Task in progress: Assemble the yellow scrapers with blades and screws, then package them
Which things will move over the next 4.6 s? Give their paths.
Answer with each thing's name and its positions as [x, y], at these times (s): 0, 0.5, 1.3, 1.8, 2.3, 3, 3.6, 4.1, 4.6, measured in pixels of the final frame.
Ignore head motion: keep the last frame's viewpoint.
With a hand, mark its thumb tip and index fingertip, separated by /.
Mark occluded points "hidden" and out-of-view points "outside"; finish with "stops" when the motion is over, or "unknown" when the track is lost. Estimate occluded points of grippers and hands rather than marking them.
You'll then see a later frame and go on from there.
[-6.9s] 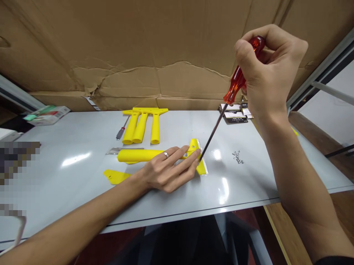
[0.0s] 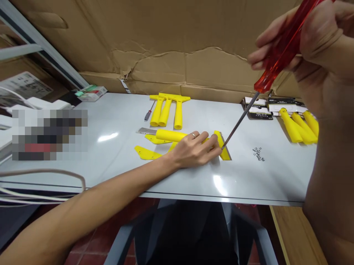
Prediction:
red-handled screwdriver: hidden [258, 76] [224, 136] stops
assembled yellow scraper: [191, 139] [169, 119] [170, 97] [167, 95] [173, 100] [178, 100] [177, 96] stops
black and white packaging card: [259, 113] [259, 113] [254, 110] [253, 110] [257, 114] [252, 110] [226, 103] [213, 97] [212, 111]
left hand: [215, 143]/[212, 148] [194, 120]/[197, 116] [182, 102]/[186, 86] [185, 102]/[158, 67] [188, 106]/[157, 73] [195, 112]/[160, 80] unknown

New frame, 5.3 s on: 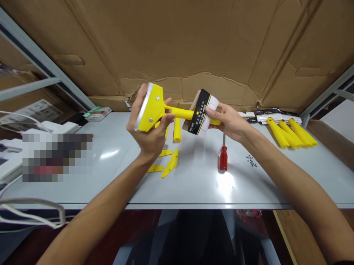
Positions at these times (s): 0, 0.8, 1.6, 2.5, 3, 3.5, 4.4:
assembled yellow scraper: [173, 112] [206, 118] [211, 128] [223, 117] hidden hidden [300, 131]
black and white packaging card: [201, 113] [219, 117] [201, 124] [210, 115] hidden hidden [287, 116]
left hand: [176, 120]/[148, 87] [193, 122]/[191, 116] [186, 119]/[190, 114] [190, 124]/[188, 119] [188, 124]/[185, 120] [191, 126]/[186, 121] [161, 122]/[155, 120]
right hand: [206, 109]/[200, 109] [217, 118]/[223, 111] [193, 123]/[206, 121] [218, 121]/[212, 111] unknown

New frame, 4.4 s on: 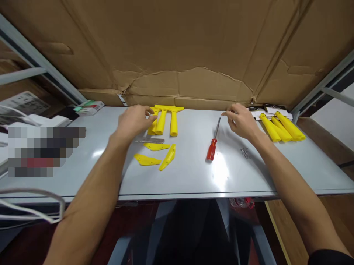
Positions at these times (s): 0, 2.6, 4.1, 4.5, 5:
yellow T-shaped scraper handle: [174, 121] [200, 146] stops
steel scraper blade: hidden [155, 140] [153, 136] [151, 133] [158, 139]
right hand: [231, 115]/[223, 115] [206, 147]/[196, 141] [243, 128]/[237, 126] stops

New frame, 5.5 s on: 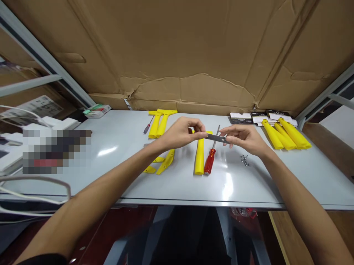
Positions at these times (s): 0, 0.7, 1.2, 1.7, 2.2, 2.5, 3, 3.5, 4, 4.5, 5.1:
yellow T-shaped scraper handle: [200, 152] [200, 152] [200, 152] [200, 151] [185, 130] [186, 136] [187, 164] [182, 171] [185, 166] [185, 164] [185, 168]
steel scraper blade: [215, 137] [220, 129] [217, 129] [230, 120] [248, 117] [244, 124] [223, 141] [210, 151] [217, 140] [221, 144] [217, 145]
yellow blade cover plate: [166, 161] [166, 161] [159, 159] [149, 161] stops
left hand: [212, 134]/[205, 136] [146, 163]/[153, 159] [154, 173]/[165, 167] [210, 140]/[202, 133] [194, 132]/[212, 129] [199, 136]/[202, 130] [208, 152]/[207, 151] [208, 155]/[207, 154] [208, 155]/[208, 152] [206, 150]/[205, 150] [209, 158]/[207, 160]
right hand: [224, 139]/[219, 134] [227, 130]/[226, 130] [225, 129]/[225, 129] [229, 128]/[232, 124] [239, 121]/[239, 121] [234, 129]/[228, 124] [224, 141]/[216, 131] [208, 155]/[208, 142] [216, 142]/[217, 142] [220, 153]/[220, 121] [215, 150]/[212, 133]

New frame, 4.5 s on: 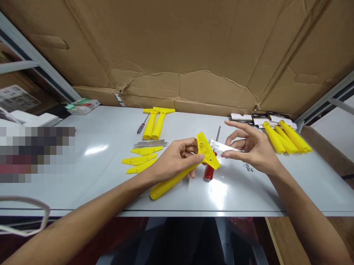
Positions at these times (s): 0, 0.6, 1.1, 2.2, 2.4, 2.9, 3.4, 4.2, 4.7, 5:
yellow T-shaped scraper handle: [185, 170] [185, 175] [181, 176] [178, 180] [177, 176] [177, 179] [185, 150] [137, 114] [160, 147] [169, 154]
steel scraper blade: [226, 148] [222, 150] [211, 159] [208, 158] [204, 152] [204, 155] [219, 135] [147, 83] [192, 136] [198, 146]
yellow blade cover plate: [142, 166] [142, 166] [142, 166] [142, 166] [142, 166] [142, 166] [143, 166] [144, 166] [173, 175] [215, 138]
left hand: [209, 155]/[208, 154] [214, 164]/[210, 166] [213, 161]/[210, 162] [212, 160]/[207, 165] [209, 157]/[203, 160] [210, 156]/[199, 163] [225, 141]/[217, 142] [156, 82]/[150, 95] [194, 137]/[189, 138] [200, 145]/[196, 149]
right hand: [225, 158]/[224, 122] [220, 155]/[216, 136] [211, 163]/[201, 152] [209, 166]/[198, 147] [209, 168]/[199, 155] [207, 169]/[211, 173] [218, 148]/[223, 156] [172, 173]/[161, 165] [186, 176]/[178, 174] [221, 137]/[222, 115]

